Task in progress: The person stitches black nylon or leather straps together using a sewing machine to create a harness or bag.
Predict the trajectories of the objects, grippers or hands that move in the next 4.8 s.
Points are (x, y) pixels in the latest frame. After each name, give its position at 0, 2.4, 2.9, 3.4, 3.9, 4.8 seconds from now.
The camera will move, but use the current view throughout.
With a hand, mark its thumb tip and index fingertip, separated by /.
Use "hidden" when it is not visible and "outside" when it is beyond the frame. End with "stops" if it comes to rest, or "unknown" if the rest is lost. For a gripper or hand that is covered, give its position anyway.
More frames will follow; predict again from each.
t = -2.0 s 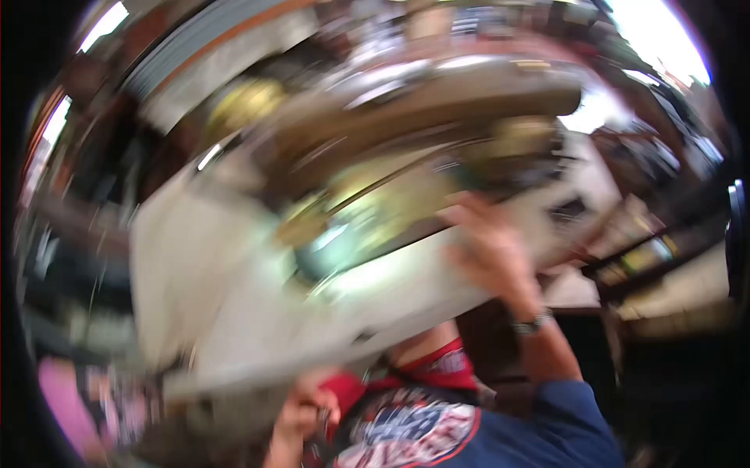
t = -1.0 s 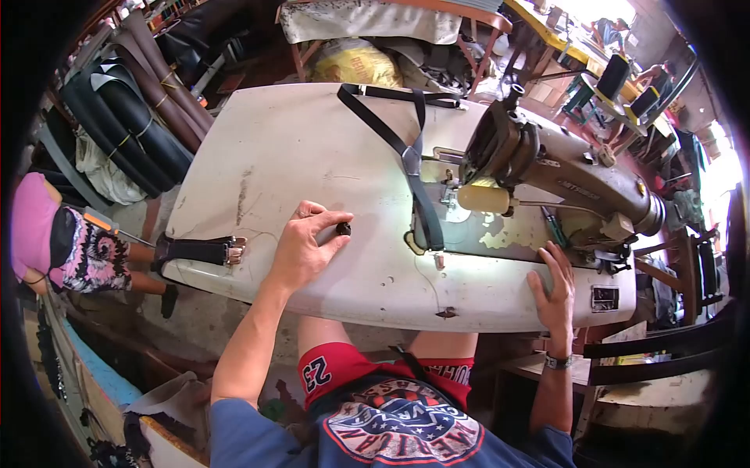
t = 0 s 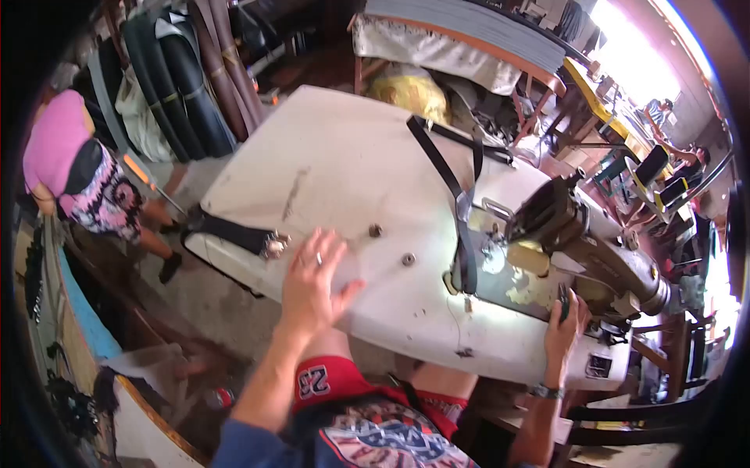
left hand: (357, 280)/(344, 245) (662, 314)/(668, 288) (650, 346)/(648, 344) (629, 326)/(628, 321) (647, 319)/(644, 319) (632, 356)/(626, 344)
right hand: (566, 310)/(575, 297) (635, 341)/(634, 344) stops

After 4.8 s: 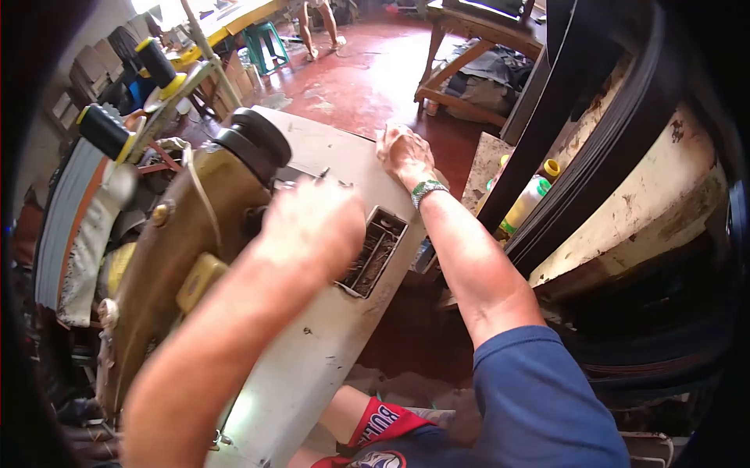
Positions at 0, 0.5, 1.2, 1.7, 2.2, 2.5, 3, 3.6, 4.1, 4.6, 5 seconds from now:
left hand: (354, 214)/(326, 223) (315, 230)/(333, 250) (335, 211)/(358, 220) (342, 201)/(365, 212) (376, 289)/(395, 304) outside outside outside outside outside outside
right hand: (381, 132)/(390, 132) (353, 183)/(361, 170) (355, 232)/(330, 203) (342, 227)/(326, 200) (320, 257)/(314, 228) (236, 395)/(218, 386) outside outside outside outside outside

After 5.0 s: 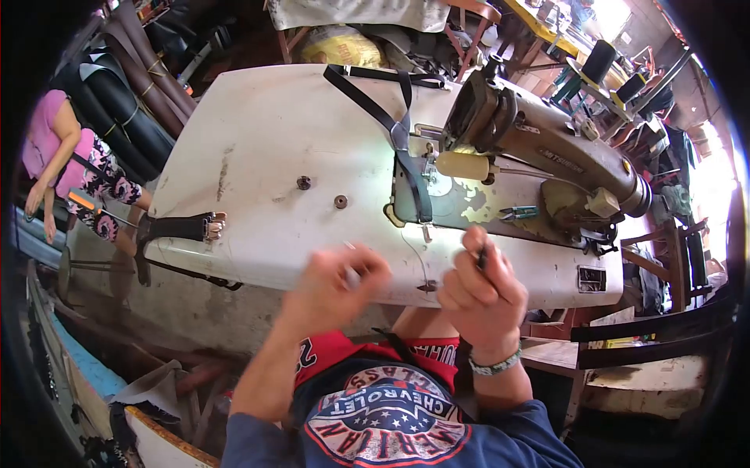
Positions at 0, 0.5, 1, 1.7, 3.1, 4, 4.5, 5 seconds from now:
metal bobbin case: (304, 183) (290, 189) (356, 256) (340, 249) (333, 318) (388, 288) (385, 303) (366, 349)
bobbin wound with black thread: (482, 257) (428, 278) (362, 254) hidden hidden hidden hidden hidden
left hand: (375, 260)/(371, 254) (282, 182)/(299, 183) (344, 252)/(364, 232) (323, 242)/(352, 226) (318, 298)/(348, 309) (380, 269)/(387, 265) (386, 284)/(388, 268) (361, 323)/(384, 331)
right hand: (495, 248)/(476, 243) (426, 288)/(426, 273) (377, 267)/(367, 245) (418, 231)/(417, 214) (510, 272)/(514, 262) (403, 300)/(407, 282) (413, 300)/(399, 273) (411, 358)/(402, 291)

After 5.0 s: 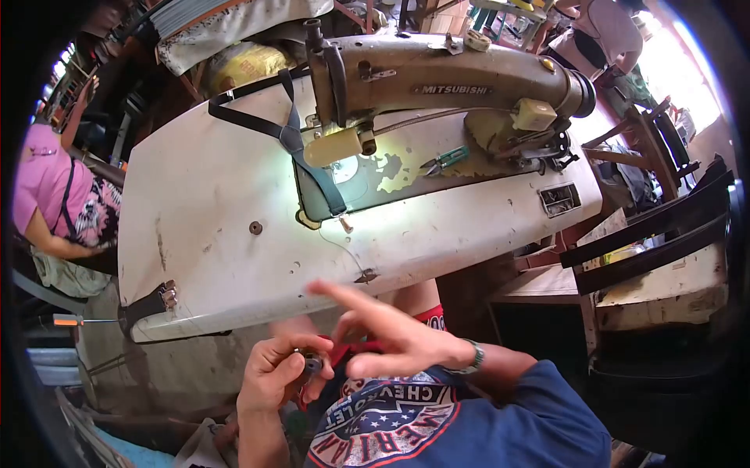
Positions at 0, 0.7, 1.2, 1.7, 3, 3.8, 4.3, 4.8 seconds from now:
metal bobbin case: (311, 365) (266, 357) hidden hidden hidden hidden hidden hidden
left hand: (288, 345)/(320, 343) (246, 344)/(272, 347) (270, 265)/(283, 262) (290, 257)/(301, 255) (321, 201)/(330, 203) (302, 247)/(311, 246) (337, 328)/(337, 320) (350, 400)/(364, 375)
right hand: (344, 366)/(318, 301) (381, 319)/(383, 315) (445, 216)/(453, 196) (441, 214)/(443, 200) (434, 214)/(442, 203) (436, 215)/(443, 205) (345, 245)/(344, 227) (266, 270)/(269, 257)

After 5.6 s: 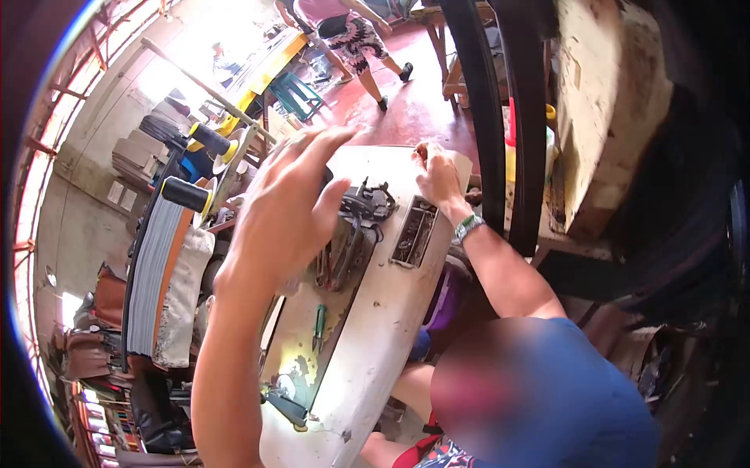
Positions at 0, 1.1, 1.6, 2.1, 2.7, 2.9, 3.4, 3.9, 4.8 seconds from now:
green thread snips: (319, 326) (319, 326) hidden hidden (376, 173) (364, 171) (352, 256) (343, 338) (343, 338)
left hand: (335, 184)/(344, 138) (329, 159)/(320, 160) (335, 151)/(328, 153) (332, 154)/(324, 161) (328, 155)/(327, 155) (327, 152)/(327, 154) (325, 150)/(324, 155) stops
right hand: (416, 155)/(419, 151) (415, 150)/(418, 146) (353, 336)/(350, 329) (306, 334)/(301, 332) (363, 181)/(368, 169) (353, 177)/(358, 170) (344, 362)/(327, 352) (376, 161)/(378, 157) (362, 148)/(361, 153)

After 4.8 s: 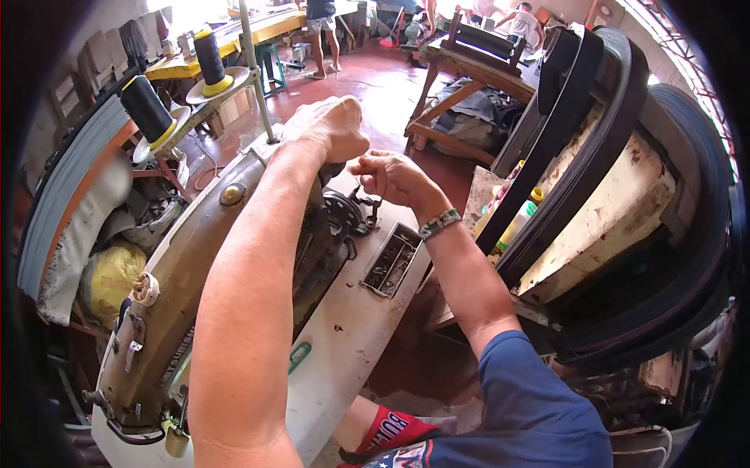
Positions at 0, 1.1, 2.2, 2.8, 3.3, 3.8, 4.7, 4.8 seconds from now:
left hand: (352, 134)/(343, 137) (352, 136)/(342, 141) (354, 138)/(342, 140) (360, 144)/(342, 146) (340, 129)/(331, 128) (401, 158)/(401, 159) (313, 237)/(315, 227) (315, 237)/(318, 228)
right hand: (367, 154)/(362, 158) (365, 175)/(362, 175) (384, 140)/(376, 143) (438, 119)/(443, 118) (466, 222)/(476, 186) (329, 410)/(321, 398) (293, 341)/(281, 321) (281, 330)/(284, 318)

